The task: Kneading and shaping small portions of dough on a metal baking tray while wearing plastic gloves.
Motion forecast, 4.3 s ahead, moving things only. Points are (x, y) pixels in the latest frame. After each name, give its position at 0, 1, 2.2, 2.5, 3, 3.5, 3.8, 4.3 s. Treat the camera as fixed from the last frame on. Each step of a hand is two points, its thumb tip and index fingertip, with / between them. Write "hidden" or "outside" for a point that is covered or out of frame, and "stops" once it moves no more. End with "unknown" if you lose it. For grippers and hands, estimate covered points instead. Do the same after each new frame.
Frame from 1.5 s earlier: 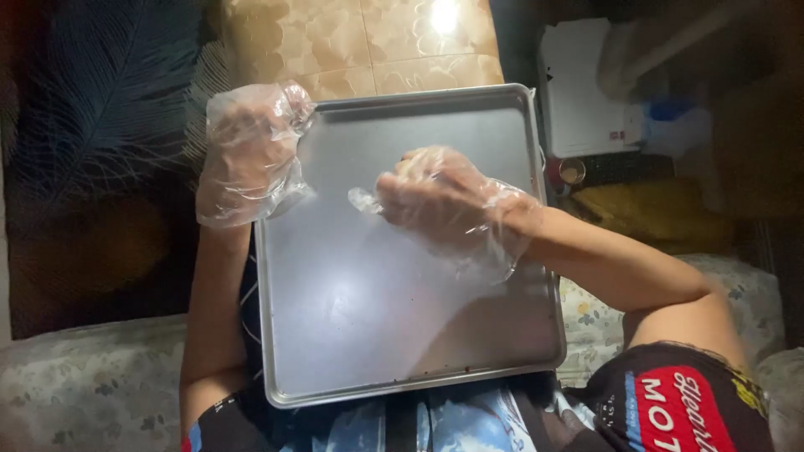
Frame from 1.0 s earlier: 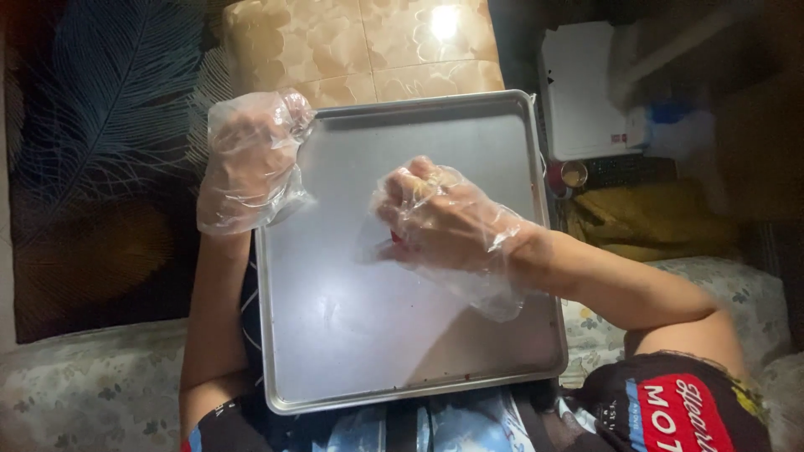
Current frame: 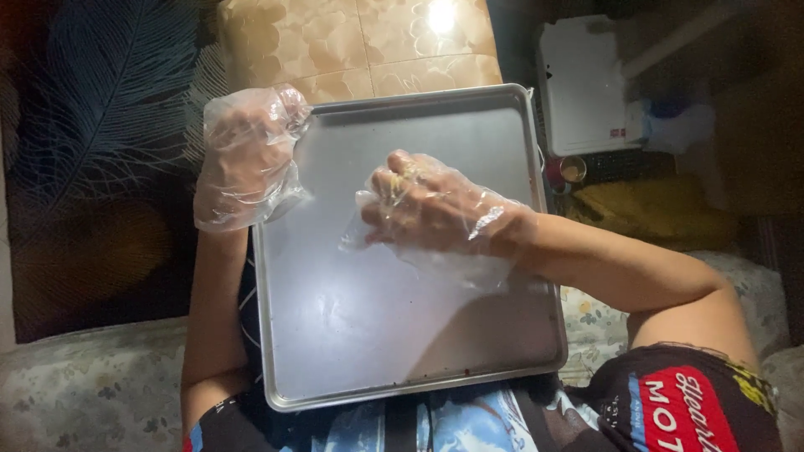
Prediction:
red dough lump: hidden hidden hidden (418, 213) (400, 205) (410, 206) (417, 206) (430, 206)
left hand: (271, 130)/(265, 112) (262, 131)/(267, 110) (278, 135)/(275, 118) (269, 137)/(256, 119) (283, 113)/(281, 128) (269, 129)/(263, 114) (268, 126)/(264, 115) (281, 124)/(261, 112)
right hand: (363, 246)/(390, 216) (375, 245)/(380, 234) (378, 238)/(392, 199) (385, 255)/(376, 199) (381, 218)/(379, 211) (359, 279)/(342, 239) (367, 259)/(378, 223) (396, 186)/(411, 205)

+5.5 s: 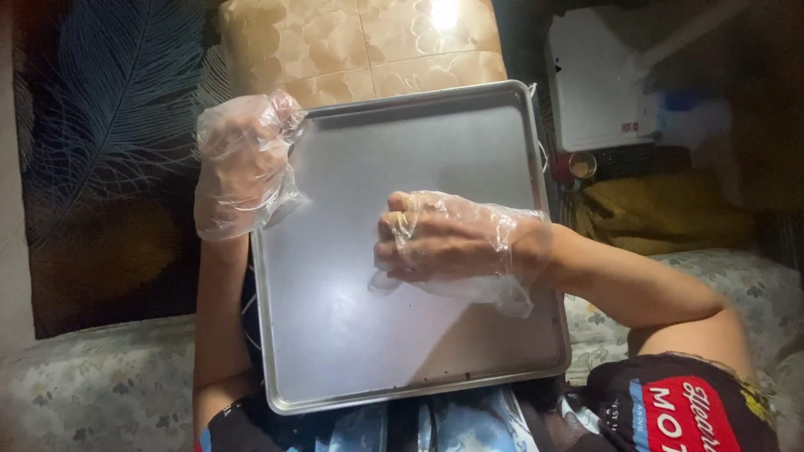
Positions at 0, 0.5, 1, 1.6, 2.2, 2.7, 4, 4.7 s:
red dough lump: (411, 234) (421, 200) (410, 211) (399, 223) (406, 233) hidden (420, 214) hidden
left hand: (272, 136)/(264, 125) (281, 129)/(268, 120) (281, 123)/(267, 127) (273, 124)/(265, 118) (270, 128)/(261, 122) (261, 122)/(254, 103) (421, 244)/(413, 151) (459, 247)/(432, 218)
right hand: (384, 278)/(385, 259) (385, 261)/(407, 239) (386, 224)/(398, 206) (392, 279)/(388, 245) (385, 264)/(403, 224) (379, 271)/(382, 252) (523, 199)/(469, 142) (489, 211)/(455, 154)

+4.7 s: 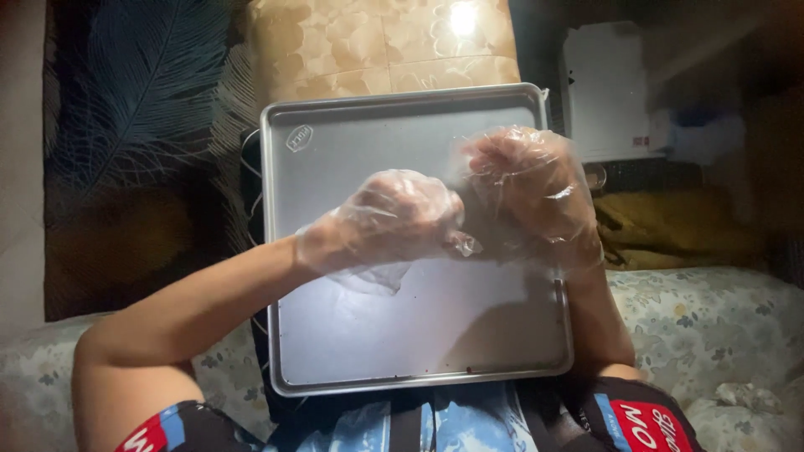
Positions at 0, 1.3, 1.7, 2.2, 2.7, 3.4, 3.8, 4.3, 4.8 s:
left hand: (469, 245)/(443, 215) (410, 199)/(447, 208) (457, 204)/(429, 218) (443, 198)/(466, 228) (461, 206)/(468, 208) (449, 183)/(476, 205) (451, 215)/(450, 223) (432, 201)/(437, 206) (452, 225)/(449, 194)
right hand: (501, 206)/(470, 150) (501, 179)/(469, 158) (493, 190)/(471, 158) (511, 180)/(478, 165) (509, 202)/(490, 153) (500, 178)/(495, 159) (500, 167)/(489, 160) (488, 174)/(471, 166) (495, 155)/(468, 161)

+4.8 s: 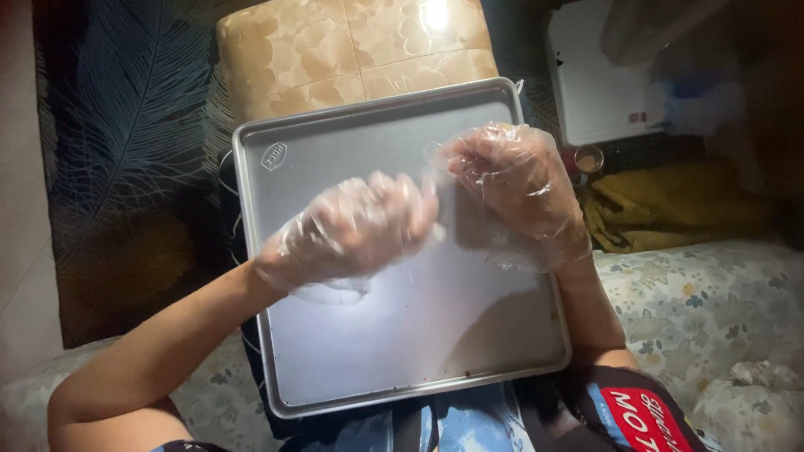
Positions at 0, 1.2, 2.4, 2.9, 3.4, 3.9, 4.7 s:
red dough lump: hidden hidden hidden (412, 235) (412, 235) (412, 235) (388, 250)
left hand: (429, 231)/(424, 201) (447, 270)/(451, 217) (426, 191)/(461, 180) (439, 150)/(436, 120) (417, 87)/(371, 68) (394, 146)/(406, 94) (360, 128)/(376, 107)
right hand: (465, 158)/(438, 166) (456, 170)/(440, 176) (468, 180)/(454, 165) (447, 197)/(457, 152) (391, 201)/(364, 213) (349, 297)/(322, 299) (478, 258)/(376, 223)

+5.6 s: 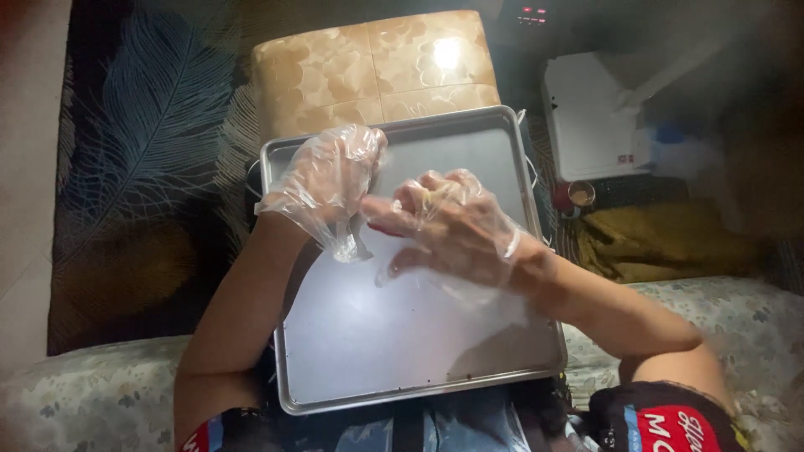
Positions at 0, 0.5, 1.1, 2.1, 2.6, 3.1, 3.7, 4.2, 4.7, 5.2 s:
red dough lump: hidden hidden hidden hidden (411, 221) (397, 218) (379, 213) (382, 226) (390, 227) (399, 227)
left hand: (378, 150)/(383, 143) (376, 151)/(376, 151) (376, 155)/(372, 162) (382, 204)/(403, 185) (397, 173)/(392, 172) (352, 163)/(351, 167) (339, 196)/(346, 171) (289, 207)/(287, 191) (279, 203)/(248, 199) (366, 194)/(340, 175)
right hand: (385, 284)/(388, 234) (369, 266)/(375, 255) (404, 244)/(380, 226) (412, 244)/(418, 232) (384, 272)/(397, 224) (371, 286)/(370, 267) (377, 297)/(350, 236) (358, 281)/(338, 225) (470, 235)/(362, 213) (454, 174)/(409, 141)

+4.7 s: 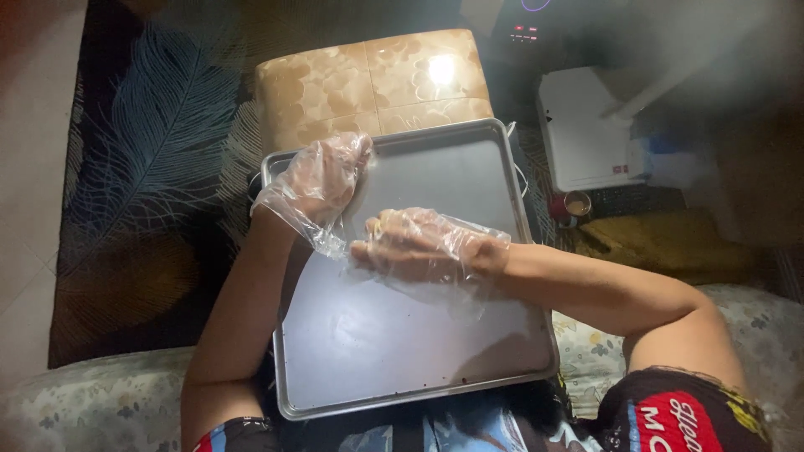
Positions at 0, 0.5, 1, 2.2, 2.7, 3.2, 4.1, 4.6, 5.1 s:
red dough lump: (386, 235) (394, 235) hidden (425, 247) (428, 235) (431, 224) (430, 230) (436, 224) (441, 218)
left hand: (279, 213)/(249, 209) (362, 203)/(337, 185) (402, 207)/(412, 211) (433, 264)/(421, 264) (445, 257)/(434, 218) (454, 241)/(422, 236) (440, 243)/(421, 228) (438, 256)/(445, 207) (461, 240)/(428, 215)
right hand: (461, 242)/(357, 220) (446, 184)/(403, 153) (456, 172)/(433, 172) (455, 182)/(441, 171) (444, 176)/(431, 172) (452, 175)/(433, 169) (444, 175)/(432, 172) (445, 165)/(437, 161) (455, 177)/(451, 180)

